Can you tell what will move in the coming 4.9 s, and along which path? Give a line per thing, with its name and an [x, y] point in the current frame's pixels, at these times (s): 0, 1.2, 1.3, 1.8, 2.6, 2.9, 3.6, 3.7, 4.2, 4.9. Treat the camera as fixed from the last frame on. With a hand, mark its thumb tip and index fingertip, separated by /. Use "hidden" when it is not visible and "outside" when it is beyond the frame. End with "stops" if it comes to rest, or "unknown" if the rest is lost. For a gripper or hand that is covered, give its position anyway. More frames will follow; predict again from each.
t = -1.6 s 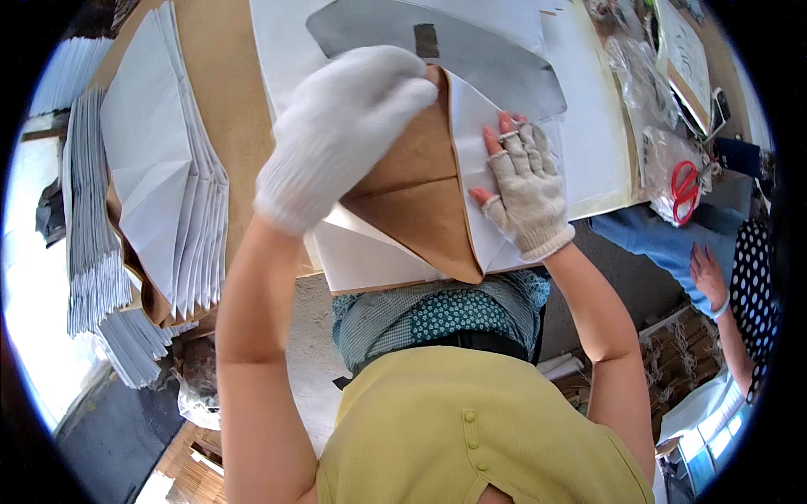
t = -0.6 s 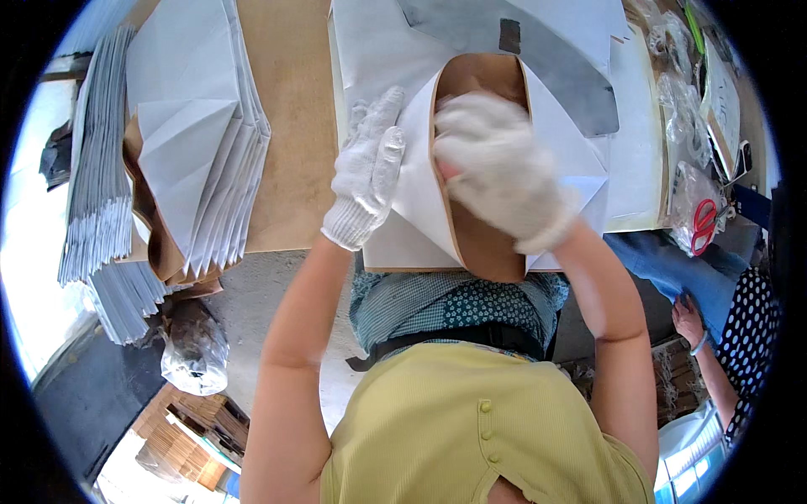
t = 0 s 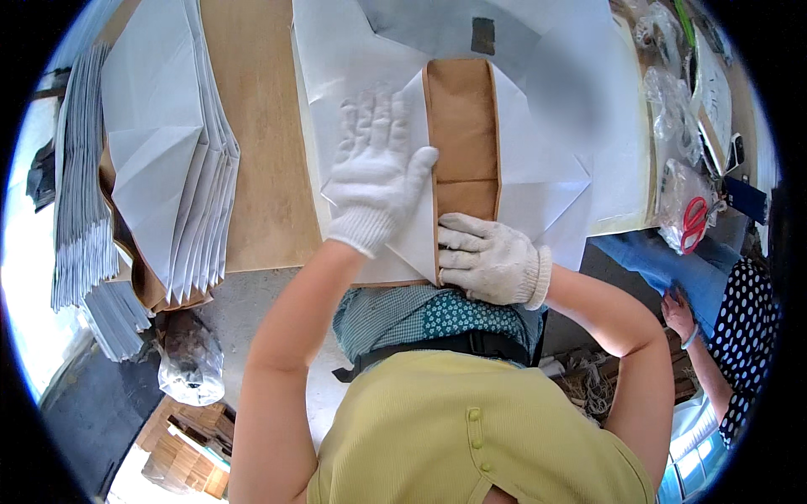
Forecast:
white paper sack with brown lining: [454, 139] [496, 28] [496, 28] [438, 54] [444, 111] [446, 118] [443, 118] [441, 115] [447, 118] [450, 86]
gray metal folding template: [483, 35] [501, 57] [509, 56] [476, 179] [446, 172] [447, 178] [513, 154] [533, 166] [348, 180] [441, 179]
left hand: [430, 149]/[400, 93] [408, 181]/[383, 124] [408, 182]/[383, 125] [362, 219]/[353, 181] [397, 227]/[401, 215] [406, 227]/[403, 218] [409, 160]/[413, 129] [411, 162]/[419, 142] [442, 212]/[447, 189] [343, 173]/[337, 143]
right hand: [468, 290]/[440, 273] [594, 125]/[597, 113] [600, 124]/[603, 114] [592, 184]/[596, 159] [556, 150]/[554, 128] [557, 214]/[553, 179] [543, 184]/[543, 112] [540, 192]/[537, 124] [498, 172]/[481, 139] [551, 150]/[538, 121]

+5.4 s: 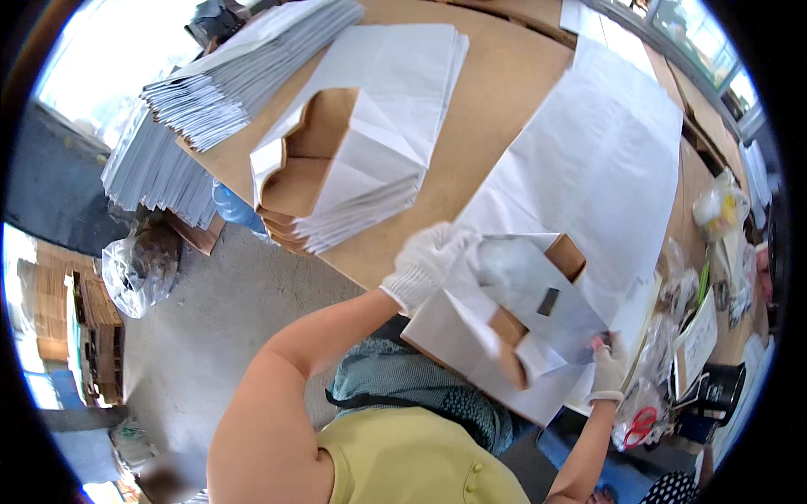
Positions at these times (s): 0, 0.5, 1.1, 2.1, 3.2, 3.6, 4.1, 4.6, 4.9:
white paper sack with brown lining: [542, 233] [356, 110] [392, 93] stops
stack of flat white paper sacks: hidden [552, 248] [540, 261] [602, 179] [610, 140] [612, 140] [618, 145] [619, 146] [568, 236]
gray metal folding template: [545, 300] [639, 111] stops
left hand: [456, 229]/[457, 237] [246, 114]/[245, 123] [399, 330]/[400, 341] [523, 206]/[512, 210] [514, 176]/[514, 172] [517, 177]/[517, 174] [519, 178]/[520, 174] [490, 158]/[499, 158] [456, 211]/[473, 204]
right hand: [594, 341]/[607, 329] [626, 332]/[637, 319] [556, 401]/[558, 405] [639, 296]/[639, 303] [597, 209]/[612, 172] [587, 195]/[600, 165] [598, 209]/[600, 178] [579, 207]/[579, 208] [511, 341]/[518, 328]

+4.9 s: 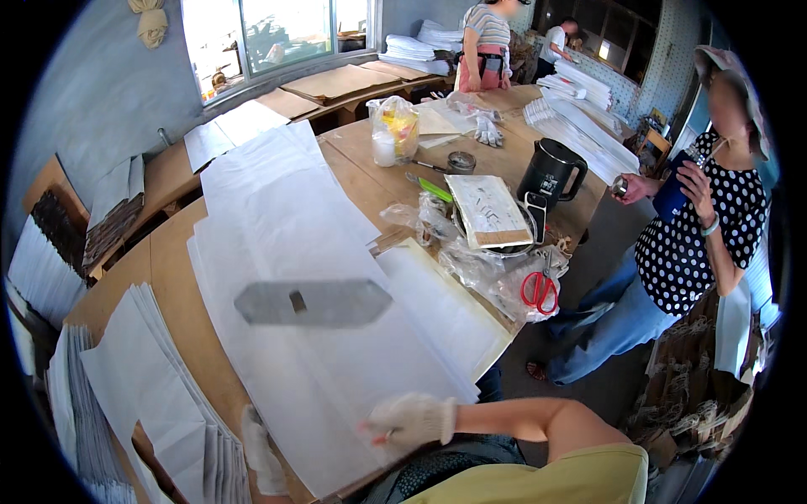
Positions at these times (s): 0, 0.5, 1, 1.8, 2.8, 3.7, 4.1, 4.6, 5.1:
white paper sack with brown lining: hidden hidden [331, 357] [335, 379] [328, 351] [317, 329] [321, 341] [340, 376] [350, 371]
stack of flat white paper sacks: [322, 328] [314, 348] [329, 359] [399, 434] [399, 434] [399, 434] [399, 434] hidden hidden
gray metal folding template: [309, 302] [309, 302] [298, 276] [313, 275] stops
left hand: [254, 421]/[259, 399] [320, 472]/[297, 451] [302, 459]/[300, 445] [305, 469]/[307, 457] [336, 413]/[316, 398] [344, 404]/[316, 380] [343, 416]/[330, 387] [411, 463]/[397, 460] [419, 394]/[411, 383]
right hand: [379, 428]/[371, 418] [432, 386]/[428, 352] [361, 320]/[343, 297] [475, 360]/[466, 348] [420, 319]/[428, 323] [414, 323]/[408, 303] [406, 349]/[397, 344] [397, 361]/[392, 356] [456, 344]/[450, 340]

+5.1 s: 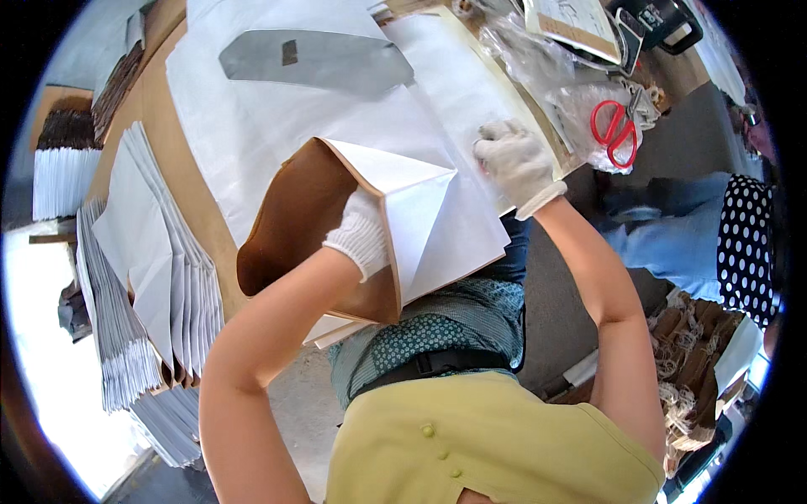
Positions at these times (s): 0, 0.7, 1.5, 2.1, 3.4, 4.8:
white paper sack with brown lining: [347, 170] [333, 188] [350, 182] [338, 194] [341, 210] [327, 143]
left hand: [424, 215]/[420, 197] [353, 170]/[351, 179] [360, 161]/[343, 166] [225, 252]/[260, 218] [318, 242]/[279, 210] [352, 206]/[313, 172]
right hand: [488, 159]/[480, 152] [430, 222]/[422, 186] [425, 267]/[397, 236] [349, 194]/[327, 155] [409, 323]/[386, 320] [279, 276]/[282, 261]

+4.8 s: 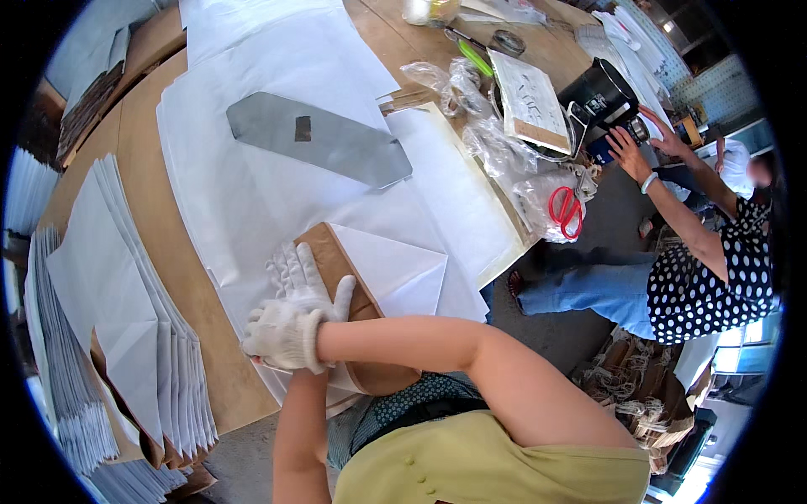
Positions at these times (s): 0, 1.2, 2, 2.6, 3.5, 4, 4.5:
white paper sack with brown lining: [315, 220] [325, 248] [329, 267] [339, 264] [303, 204] [296, 193] [296, 193]
gray metal folding template: [311, 132] [399, 291] [343, 314] [345, 292] [347, 309] stops
left hand: [347, 283]/[311, 248] [307, 369]/[280, 342] [325, 373]/[320, 358] [324, 347]/[305, 331] [337, 342]/[339, 325] [242, 333]/[230, 317] [234, 335]/[225, 314]
right hand: [275, 349]/[275, 333] [492, 231]/[484, 219] [423, 245]/[415, 230] [422, 300]/[400, 257] [354, 309]/[336, 291] [537, 138]/[552, 135] [562, 116]/[558, 119]

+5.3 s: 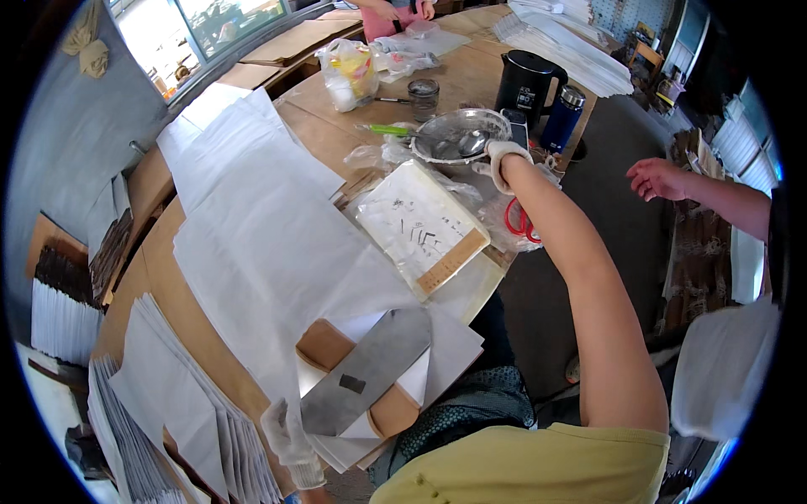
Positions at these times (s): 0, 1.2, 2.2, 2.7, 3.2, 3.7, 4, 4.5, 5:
white paper sack with brown lining: [303, 296] [303, 296] [303, 296] [303, 296] [303, 296] [294, 321] [172, 400] [195, 426] [195, 426]
gray metal folding template: [364, 374] [364, 374] [364, 374] [364, 374] [364, 374] [365, 278] [315, 233] stops
white plastic-wrapped pad with brown strip: [420, 227] [420, 227] [426, 182] [438, 160] [417, 184] stops
round metal bowl: [460, 136] [618, 131] hidden hidden hidden hidden hidden hidden hidden
left hand: [289, 417]/[277, 403] [295, 441]/[286, 429] [141, 404]/[136, 369] [85, 204]/[81, 132] [314, 462]/[327, 446] [249, 416]/[239, 407] [141, 476]/[145, 472] [176, 500]/[165, 502] [311, 416]/[309, 415]
right hand: [484, 144]/[487, 157] [656, 175]/[640, 171] [476, 209]/[479, 212] [474, 169]/[475, 175] [456, 241]/[449, 232] [423, 235]/[413, 218] [404, 201]/[394, 181] [493, 335]/[451, 319] [442, 245]/[443, 243]

